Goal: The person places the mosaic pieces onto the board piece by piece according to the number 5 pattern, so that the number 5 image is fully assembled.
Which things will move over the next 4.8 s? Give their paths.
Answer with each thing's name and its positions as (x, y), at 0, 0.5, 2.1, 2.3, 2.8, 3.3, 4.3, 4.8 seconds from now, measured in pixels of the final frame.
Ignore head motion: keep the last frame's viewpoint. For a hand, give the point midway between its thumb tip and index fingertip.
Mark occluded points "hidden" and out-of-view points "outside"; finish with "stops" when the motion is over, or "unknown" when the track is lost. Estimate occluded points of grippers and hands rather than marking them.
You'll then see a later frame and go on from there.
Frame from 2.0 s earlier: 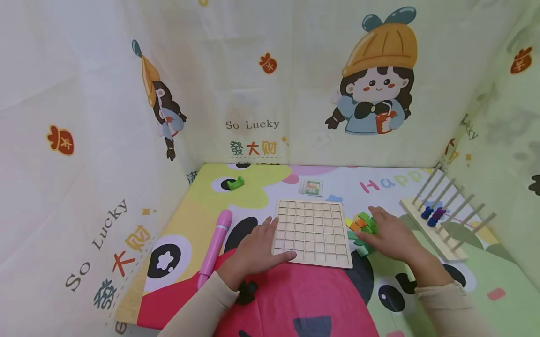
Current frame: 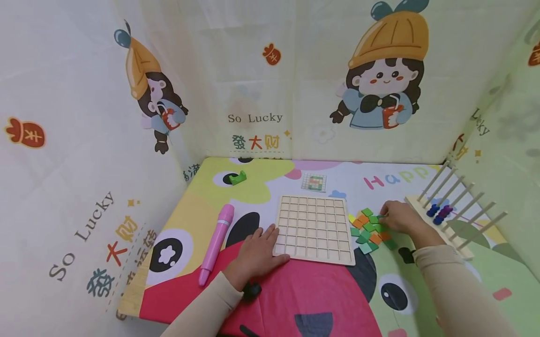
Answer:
dark green mosaic tile: (381, 216) (358, 203) (302, 207) stops
right hand: (386, 221) (361, 206) (303, 207) (303, 207) (312, 204) (345, 201) (366, 222) (364, 220)

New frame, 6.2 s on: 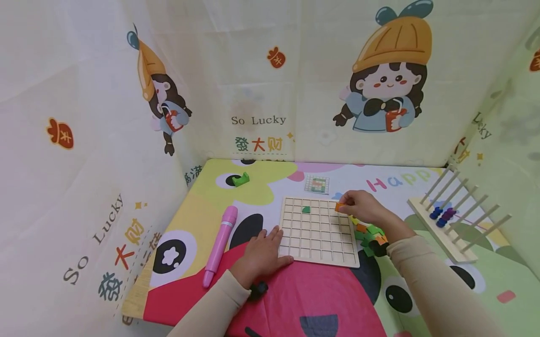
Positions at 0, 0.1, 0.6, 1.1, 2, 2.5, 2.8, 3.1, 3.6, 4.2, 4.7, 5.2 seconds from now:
orange mosaic tile: (340, 207) (335, 206) (315, 207) (306, 216) stops
orange mosaic tile: (361, 228) (361, 228) (361, 228) (361, 228) (361, 228) (361, 228) (361, 228) (361, 228) (361, 228) (360, 227) (359, 221) (349, 215)
right hand: (340, 209) (335, 209) (315, 209) (308, 217) (306, 218) (316, 215) (336, 213) (354, 217) (363, 233) (364, 231) (361, 224) (350, 217)

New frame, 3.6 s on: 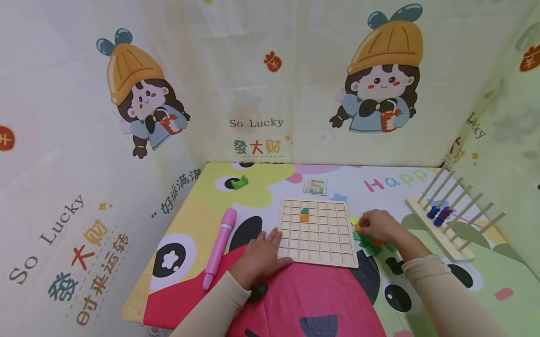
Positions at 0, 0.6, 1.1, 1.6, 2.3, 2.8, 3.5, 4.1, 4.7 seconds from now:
orange mosaic tile: (359, 227) (358, 227) (356, 221) (347, 215) (313, 217) (303, 223) stops
right hand: (361, 233) (362, 230) (359, 223) (348, 217) (314, 219) (306, 226) (305, 227) (308, 225) (353, 229)

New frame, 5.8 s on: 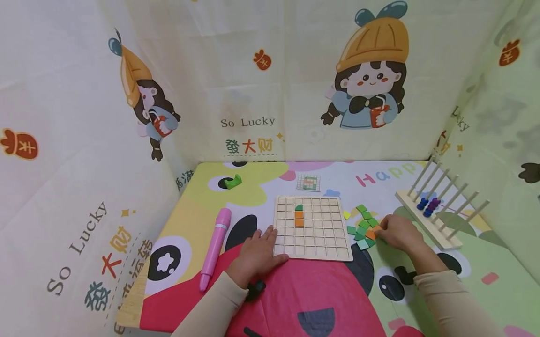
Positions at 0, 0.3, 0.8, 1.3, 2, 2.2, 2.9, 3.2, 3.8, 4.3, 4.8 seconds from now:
orange mosaic tile: (377, 229) (377, 229) (373, 227) (354, 219) (314, 220) (309, 221) stops
right hand: (383, 233) (382, 232) (375, 230) (355, 221) (314, 222) (310, 221) (309, 223) (308, 222) (325, 216) (363, 225) (372, 240)

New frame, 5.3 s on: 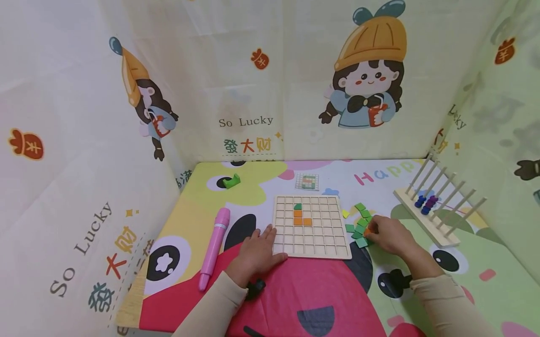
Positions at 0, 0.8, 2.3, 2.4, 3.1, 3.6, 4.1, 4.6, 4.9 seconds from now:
orange mosaic tile: (368, 232) (343, 219) (317, 222) stops
light green mosaic tile: (359, 207) (359, 207) (359, 207) (359, 207) (359, 208) (359, 208) (355, 206) (329, 200) (314, 201)
right hand: (371, 237) (343, 221) (317, 224) (317, 224) (350, 207) (364, 211) (358, 207) (330, 201) (316, 203)

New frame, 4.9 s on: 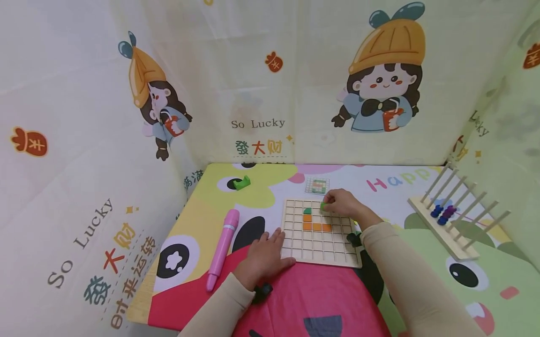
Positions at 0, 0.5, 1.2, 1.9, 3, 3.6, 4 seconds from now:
light green mosaic tile: hidden hidden hidden (374, 218) (370, 218) (342, 213) (326, 212)
right hand: (326, 208) (318, 210) (325, 206) (373, 216) (373, 218) (343, 212) (329, 210)

